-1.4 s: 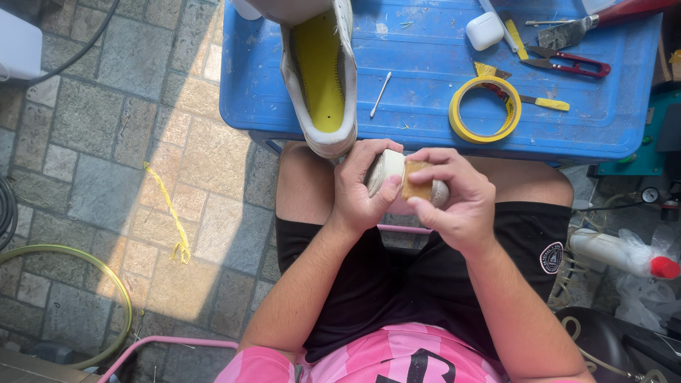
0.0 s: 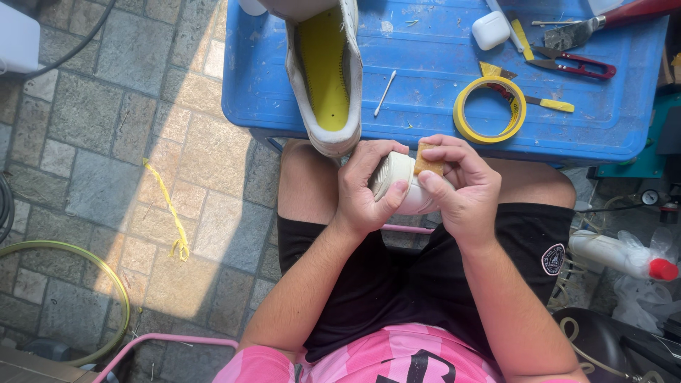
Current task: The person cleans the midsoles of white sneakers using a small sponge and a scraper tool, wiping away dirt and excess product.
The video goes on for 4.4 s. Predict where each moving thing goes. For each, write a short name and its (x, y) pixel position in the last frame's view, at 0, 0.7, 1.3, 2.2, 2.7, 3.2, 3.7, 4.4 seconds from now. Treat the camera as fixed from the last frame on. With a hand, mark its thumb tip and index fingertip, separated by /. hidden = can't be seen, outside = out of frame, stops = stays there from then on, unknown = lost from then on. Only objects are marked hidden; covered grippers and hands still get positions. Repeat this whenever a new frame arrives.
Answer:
white sneaker: (404, 185) (406, 188) (407, 186) (408, 193) (408, 199) (404, 206) stops
small brown sponge: (429, 161) (428, 168) (429, 168) (446, 184) (441, 123) (419, 115) stops
small yellow-handled scraper: (550, 104) (550, 104) (550, 104) (550, 104) (550, 104) (549, 107) (530, 149) (495, 140)
left hand: (405, 183)/(398, 149) (406, 186)/(400, 152) (404, 184)/(399, 151) (396, 197)/(400, 156) (383, 198)/(401, 160) (373, 197)/(406, 167) (370, 194)/(407, 171) (381, 190)/(410, 168)
right hand: (422, 177)/(428, 154) (419, 183)/(427, 163) (418, 183)/(425, 163) (459, 170)/(461, 154) (422, 139)/(448, 93) (537, 118)/(539, 100) (544, 108)/(544, 118) (485, 142)/(491, 128)

